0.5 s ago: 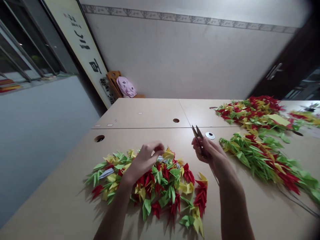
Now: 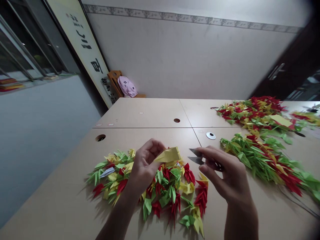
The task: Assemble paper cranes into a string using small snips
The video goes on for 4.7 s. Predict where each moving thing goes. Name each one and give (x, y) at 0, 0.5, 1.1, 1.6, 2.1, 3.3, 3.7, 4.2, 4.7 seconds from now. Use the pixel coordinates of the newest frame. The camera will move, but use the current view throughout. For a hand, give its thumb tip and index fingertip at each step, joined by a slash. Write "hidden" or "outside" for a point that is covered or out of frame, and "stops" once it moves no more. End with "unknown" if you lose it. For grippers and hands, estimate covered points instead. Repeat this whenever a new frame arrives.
small metal thread snips: (205, 160) (210, 166) (204, 168) (246, 165) hidden (207, 177) (204, 178) (202, 178) (206, 167)
yellow paper crane: (169, 155) (174, 158) (180, 163) (169, 158) (167, 160) (179, 175) (179, 177) (180, 178) (172, 166)
left hand: (168, 156)/(165, 151) (169, 159)/(175, 153) (180, 164)/(185, 158) (169, 162)/(168, 154) (170, 166)/(166, 159) (174, 170)/(180, 170) (174, 172)/(181, 173) (175, 172)/(181, 171) (168, 162)/(172, 163)
right hand: (199, 165)/(195, 152) (194, 169)/(196, 156) (188, 172)/(188, 158) (241, 173)/(234, 154) unknown

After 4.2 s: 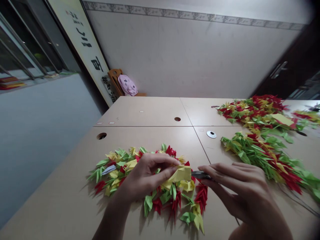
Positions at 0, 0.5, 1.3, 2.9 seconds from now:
small metal thread snips: (202, 175) (207, 164) (196, 171) hidden
yellow paper crane: (181, 175) (173, 164) (177, 166) (184, 174)
left hand: (176, 169)/(182, 169) (169, 160)/(173, 160) (176, 159)/(181, 155) (168, 170)/(180, 167)
right hand: (205, 179)/(199, 173) (200, 172)/(197, 152) (188, 173)/(185, 171) unknown

